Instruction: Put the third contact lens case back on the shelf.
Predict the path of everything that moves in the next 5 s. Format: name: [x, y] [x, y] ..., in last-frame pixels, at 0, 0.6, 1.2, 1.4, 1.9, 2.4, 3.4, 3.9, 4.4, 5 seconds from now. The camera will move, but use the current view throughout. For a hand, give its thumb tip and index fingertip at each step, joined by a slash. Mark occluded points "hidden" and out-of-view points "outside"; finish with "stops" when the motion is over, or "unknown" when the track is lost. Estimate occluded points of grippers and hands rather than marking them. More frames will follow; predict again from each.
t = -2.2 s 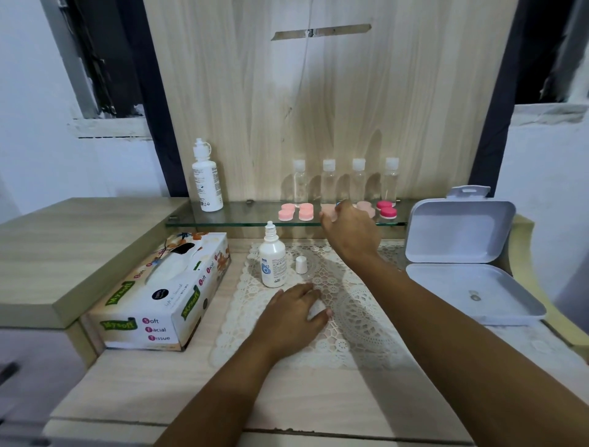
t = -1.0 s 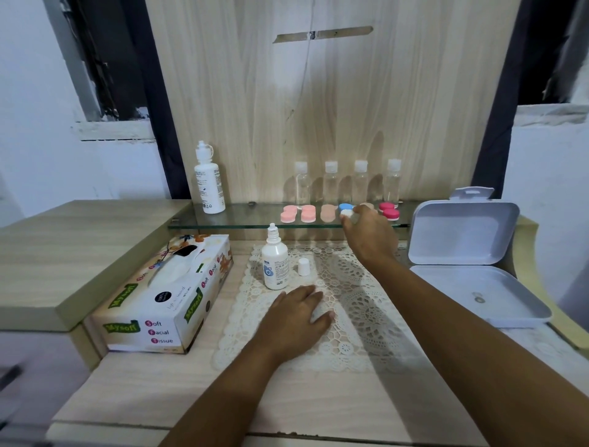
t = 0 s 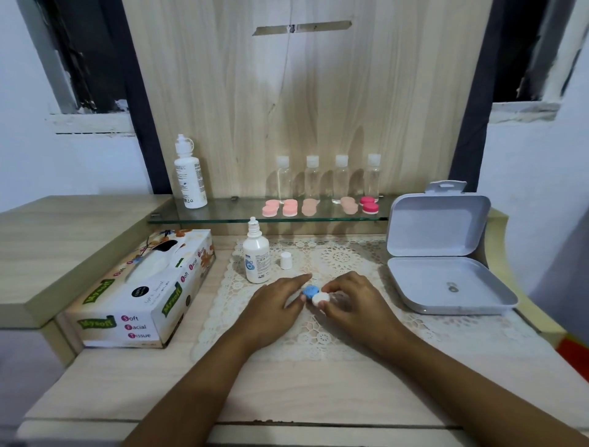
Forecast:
blue lens case cap: [311, 290] [305, 301] [308, 300] [306, 300] [307, 301] [306, 301] [306, 301] [302, 282] [305, 286] [305, 287]
left hand: [304, 294]/[311, 271] [312, 303]/[312, 288] [314, 305]/[312, 296] [315, 304]/[311, 292] [308, 306]/[314, 285] [318, 306]/[305, 301] [315, 307]/[314, 297] [307, 282]/[307, 268] [301, 280]/[308, 274] [313, 311]/[307, 298]

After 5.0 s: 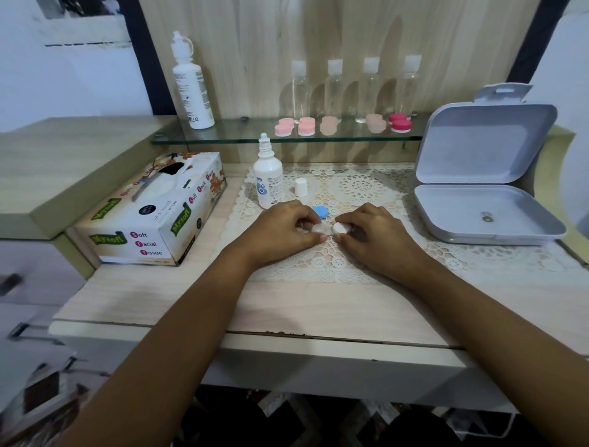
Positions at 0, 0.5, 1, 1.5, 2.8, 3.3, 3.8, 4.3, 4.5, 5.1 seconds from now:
translucent contact lens case base: [329, 230] [330, 231] [330, 231] [331, 231] [331, 232] [331, 231] [332, 230] [344, 212] [371, 195] [474, 191]
white lens case cap: [341, 228] [341, 228] [341, 228] [342, 229] [355, 203] [341, 212] stops
left hand: [328, 237]/[322, 225] [329, 237]/[323, 226] [329, 236]/[324, 227] [329, 237]/[325, 227] [328, 238]/[326, 227] [329, 237]/[326, 226] [328, 237]/[326, 222] [328, 231]/[312, 204] stops
right hand: [332, 232]/[333, 215] [331, 233]/[335, 223] [329, 234]/[335, 212] [329, 235]/[334, 209] [351, 206]/[352, 198] [347, 213]/[348, 215] [335, 236]/[339, 218] [351, 216]/[354, 202] [368, 200]/[375, 180] [484, 202]/[478, 183]

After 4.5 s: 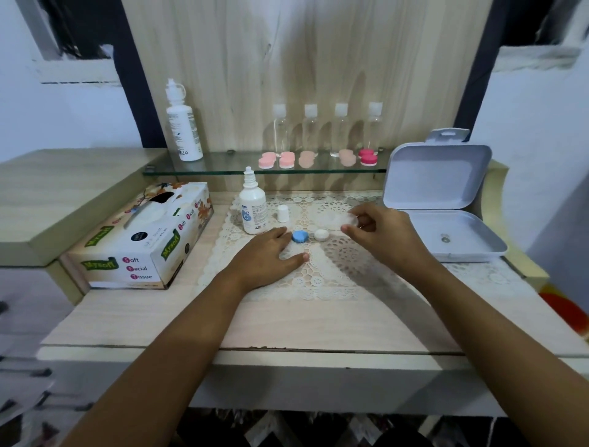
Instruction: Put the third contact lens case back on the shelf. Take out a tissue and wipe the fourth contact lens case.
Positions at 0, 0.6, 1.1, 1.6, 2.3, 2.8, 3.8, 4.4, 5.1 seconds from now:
translucent contact lens case base: [345, 219] [433, 215] [427, 216] [365, 214] [319, 250] stops
white tissue: [149, 214] [149, 214] [149, 214] [149, 214] [149, 214] [149, 214] [157, 206] [149, 168] [150, 181]
left hand: [307, 252]/[294, 228] [309, 252]/[295, 228] [309, 252]/[296, 228] [309, 251]/[296, 228] [298, 231]/[297, 217] [216, 176]/[221, 173] [143, 203]/[151, 207] [125, 160]/[132, 161] [139, 165]/[149, 169]
right hand: [342, 224]/[348, 206] [442, 224]/[435, 209] [444, 230]/[428, 216] [365, 222]/[372, 204] [322, 254]/[329, 248] [325, 256]/[333, 251] [323, 259]/[328, 251] stops

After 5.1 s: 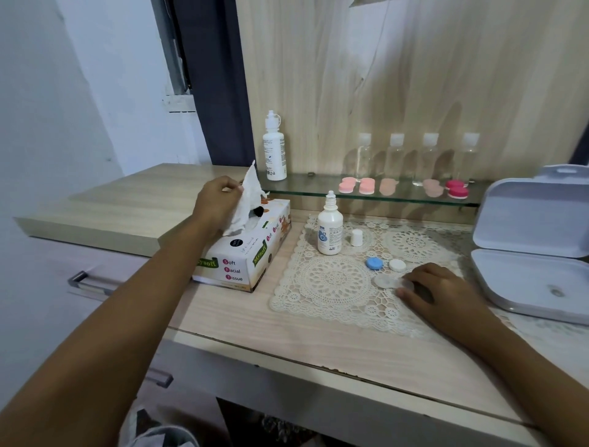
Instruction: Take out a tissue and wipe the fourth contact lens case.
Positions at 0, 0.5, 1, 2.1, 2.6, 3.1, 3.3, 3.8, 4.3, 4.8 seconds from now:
white tissue: [247, 198] [252, 195] [240, 150] [393, 268] [390, 272] [389, 270] [390, 276] [389, 275] [387, 275] [385, 278]
left hand: [238, 184]/[244, 187] [249, 173]/[254, 187] [225, 129]/[241, 138] [388, 277]/[390, 275] [380, 280]/[388, 267] [385, 284]/[382, 283] [383, 281]/[375, 283] [381, 284]/[381, 282] [383, 284]/[386, 279] [387, 283]/[387, 276]

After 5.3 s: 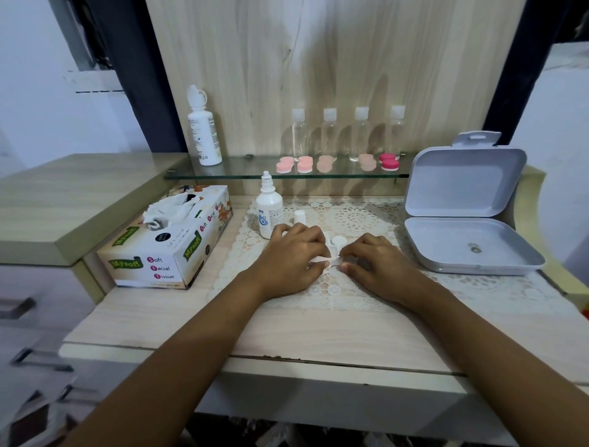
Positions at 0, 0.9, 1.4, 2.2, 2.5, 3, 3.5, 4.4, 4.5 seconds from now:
white tissue: [326, 256] [325, 257] [374, 246] [348, 259] [351, 262] [349, 264] [350, 264] [355, 252] [356, 251]
left hand: [330, 259]/[329, 254] [330, 243]/[326, 228] [327, 244]/[328, 241] [336, 263]/[330, 256] [335, 263]/[328, 257] [336, 264]/[333, 254] [335, 263]/[332, 252] [329, 245]/[322, 268] [329, 242]/[324, 266]
right hand: [338, 264]/[337, 251] [339, 242]/[338, 235] [367, 227]/[373, 231] [357, 272]/[354, 267] [356, 273]/[345, 263] [356, 272]/[355, 263] [356, 271]/[355, 270] [347, 246]/[343, 242] [345, 249]/[342, 241]

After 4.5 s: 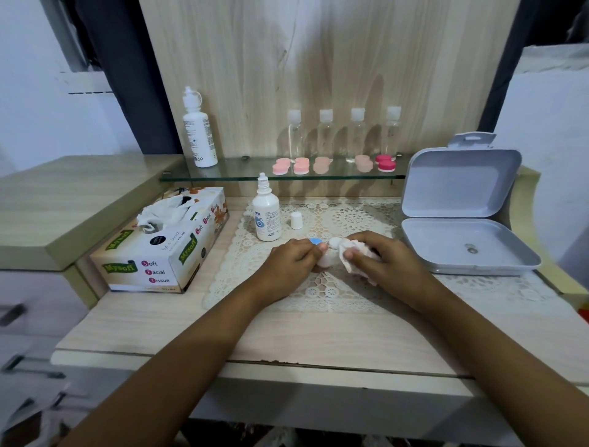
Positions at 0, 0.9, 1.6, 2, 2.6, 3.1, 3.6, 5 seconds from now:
translucent contact lens case base: [329, 258] [341, 250] [332, 246] [330, 246] [331, 252] [333, 248] [331, 246] [327, 259]
white tissue: [353, 253] [366, 254] [349, 249] [344, 250] [342, 256] [352, 251] [364, 246] [366, 254]
left hand: [326, 243]/[321, 269] [339, 260]/[337, 237] [332, 254]/[329, 232] [334, 257]/[334, 237] [338, 261]/[337, 243] [333, 258]/[332, 241] [332, 257]/[330, 236] [322, 261]/[322, 250]
right hand: [343, 250]/[339, 243] [357, 232]/[351, 247] [356, 248]/[346, 239] [349, 253]/[337, 243] [344, 254]/[336, 247] [353, 254]/[348, 244] [355, 247]/[354, 237] [370, 256]/[352, 231]

